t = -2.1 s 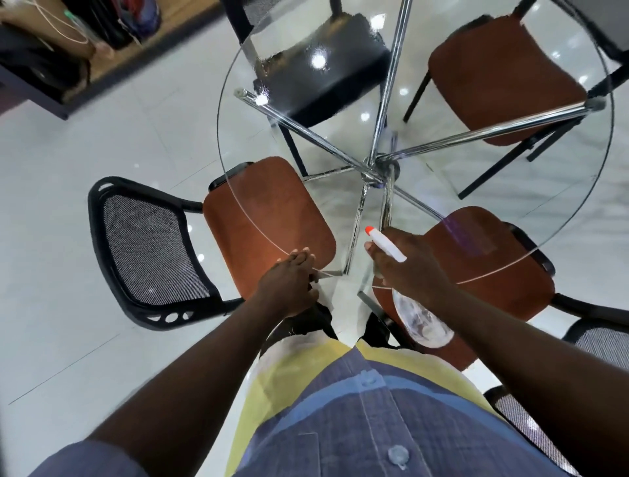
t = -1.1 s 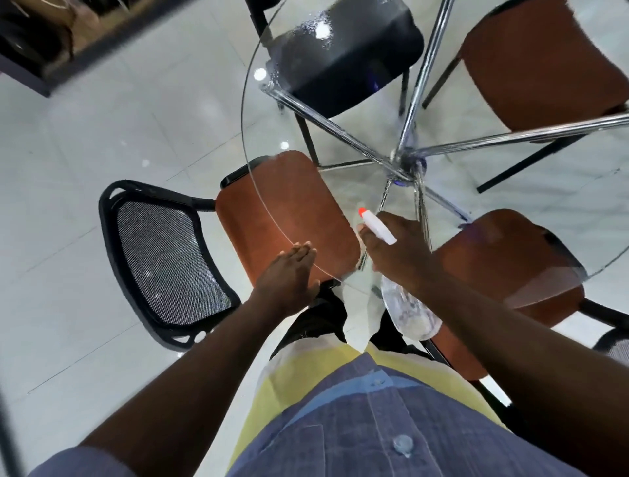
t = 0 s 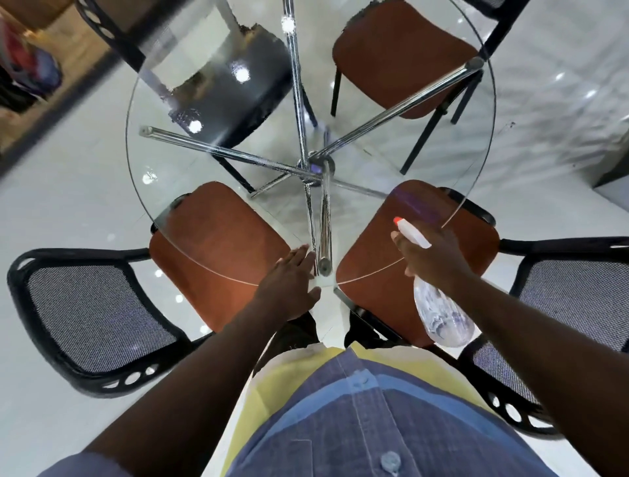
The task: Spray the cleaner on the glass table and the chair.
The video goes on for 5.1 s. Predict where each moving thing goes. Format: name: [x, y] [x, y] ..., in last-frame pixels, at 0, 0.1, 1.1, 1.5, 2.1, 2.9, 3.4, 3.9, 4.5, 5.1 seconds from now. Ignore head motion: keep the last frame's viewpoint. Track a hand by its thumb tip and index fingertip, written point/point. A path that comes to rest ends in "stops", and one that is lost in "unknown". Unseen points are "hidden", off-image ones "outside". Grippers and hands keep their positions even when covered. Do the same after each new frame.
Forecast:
clear spray bottle with white and red nozzle: [432, 291] [432, 284] [446, 246] [456, 268] [422, 274] [397, 341] [477, 276] [473, 192] [399, 199] [248, 213]
left hand: [319, 288]/[312, 250] [318, 283]/[310, 245] [333, 246]/[330, 202] [341, 235]/[341, 188] [327, 208]/[336, 158] [336, 235]/[347, 194] [366, 205]/[367, 162] [357, 188]/[348, 147] [289, 203]/[273, 165] [180, 221]/[164, 184]
right hand: [399, 232]/[400, 234] [396, 223]/[401, 225] [422, 178]/[423, 184] [435, 193]/[436, 213] [417, 196]/[418, 202] [388, 272]/[387, 287] [457, 208]/[455, 215] [444, 121]/[443, 137] [351, 142]/[357, 153] [210, 160]/[218, 169]

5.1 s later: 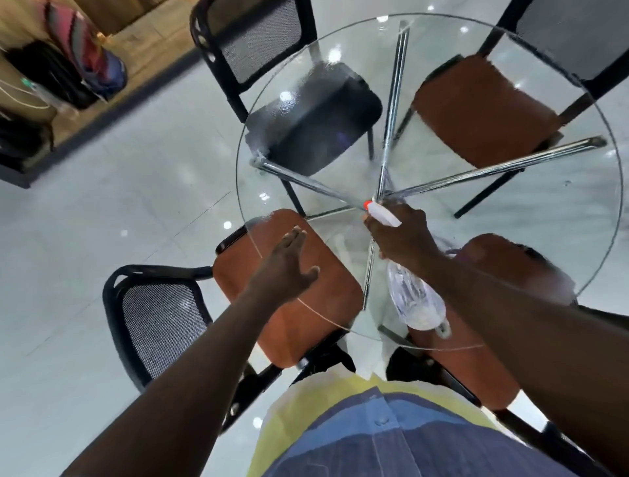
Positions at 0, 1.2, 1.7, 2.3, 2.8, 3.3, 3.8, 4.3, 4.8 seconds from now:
clear spray bottle with white and red nozzle: [406, 275] outside outside outside outside outside outside outside outside
left hand: [317, 268]/[300, 227] outside outside outside outside outside outside outside/[624, 191] outside/[622, 188]
right hand: [369, 215]/[374, 225] outside unknown

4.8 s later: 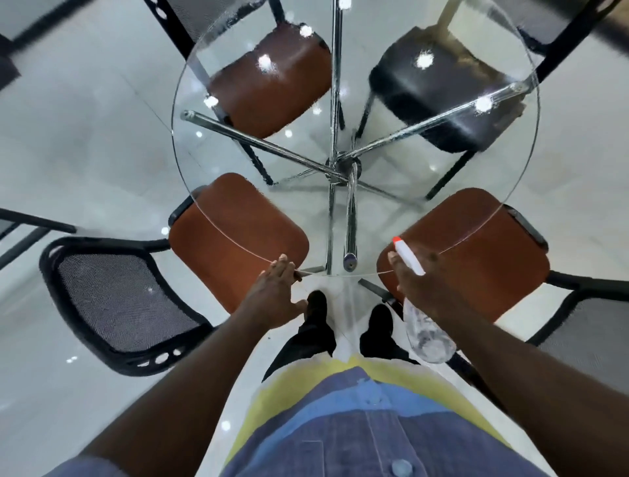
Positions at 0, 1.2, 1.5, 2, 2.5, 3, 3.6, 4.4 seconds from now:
clear spray bottle with white and red nozzle: [421, 311] [344, 293] [420, 294] [447, 233] [417, 229] [454, 282] [555, 340] hidden
left hand: [309, 299]/[291, 257] [267, 274]/[259, 244] [308, 258]/[303, 224] [328, 217]/[321, 178] [315, 212]/[306, 172] [339, 242]/[328, 200] [400, 253]/[421, 187] unknown
right hand: [393, 252]/[398, 263] [306, 247]/[318, 253] [388, 234]/[390, 243] [425, 165]/[430, 171] [377, 169]/[385, 178] [418, 224]/[425, 232] [576, 247]/[580, 257] unknown

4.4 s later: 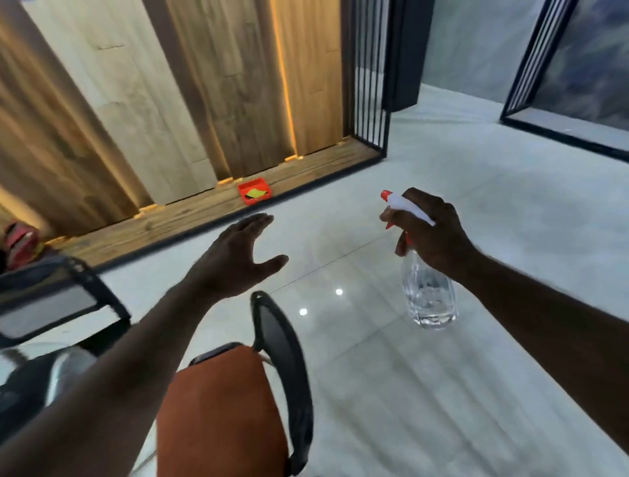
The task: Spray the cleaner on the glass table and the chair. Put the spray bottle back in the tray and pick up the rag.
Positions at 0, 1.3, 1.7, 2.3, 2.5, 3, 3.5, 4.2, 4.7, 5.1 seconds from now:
clear spray bottle with white and red nozzle: [425, 275] [324, 88] [292, 73] [267, 75] [258, 80] [245, 117] [246, 156] [254, 175] stops
left hand: [292, 253]/[274, 206] [280, 95]/[267, 82] [255, 83]/[241, 74] [234, 76]/[225, 71] [232, 82]/[223, 79] [225, 113]/[219, 115] [230, 150]/[228, 153] [241, 169]/[238, 173] [243, 176]/[240, 180] [239, 177]/[237, 180]
right hand: [391, 206]/[393, 213] [307, 61]/[308, 60] [276, 50]/[280, 54] [253, 54]/[256, 61] [249, 66]/[252, 66] [242, 108]/[242, 107] [243, 148]/[244, 149] [250, 168]/[251, 169] [252, 186]/[258, 186] [248, 188]/[253, 189]

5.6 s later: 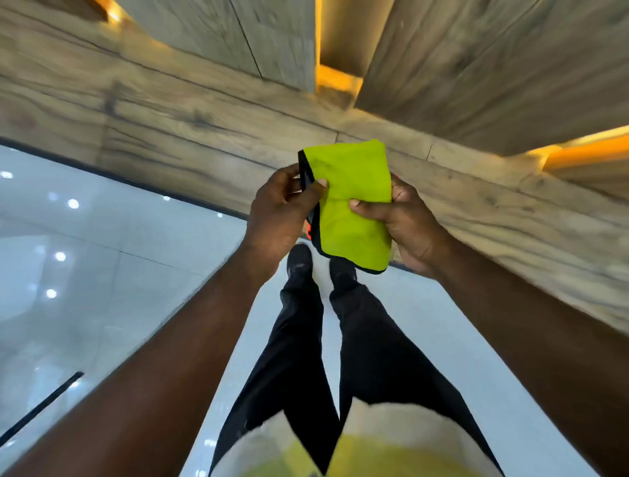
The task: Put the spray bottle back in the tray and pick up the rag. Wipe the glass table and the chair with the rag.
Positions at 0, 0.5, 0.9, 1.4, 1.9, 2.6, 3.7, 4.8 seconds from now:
yellow rag with black trim: [348, 202] outside hidden hidden outside outside outside outside
right hand: [351, 209]/[350, 179] outside unknown

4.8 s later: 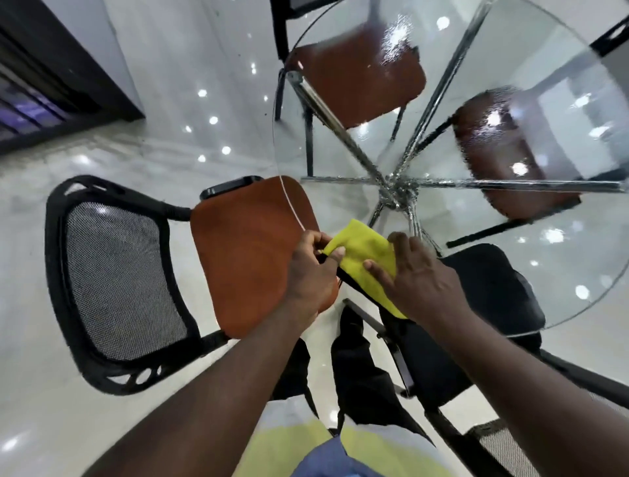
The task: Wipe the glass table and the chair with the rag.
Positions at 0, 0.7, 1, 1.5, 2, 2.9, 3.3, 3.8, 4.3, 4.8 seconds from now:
yellow rag with black trim: [369, 263] [382, 259] [357, 235] [361, 233] [359, 188] [344, 186] [392, 193] [422, 180] [433, 155] [405, 149]
left hand: [341, 250]/[333, 244] [291, 236]/[296, 236] [263, 232]/[297, 234] [258, 226]/[307, 233] [274, 215]/[308, 228] [299, 212]/[300, 219] [320, 201]/[295, 176] [349, 191]/[333, 161] stops
right hand: [370, 261]/[393, 237] [362, 280]/[347, 251] [333, 247]/[321, 219] [343, 249]/[330, 221] [338, 197]/[330, 167] [325, 205]/[308, 182] [371, 199]/[367, 167] [396, 184]/[399, 152] [414, 138]/[419, 113] [390, 138]/[391, 110]

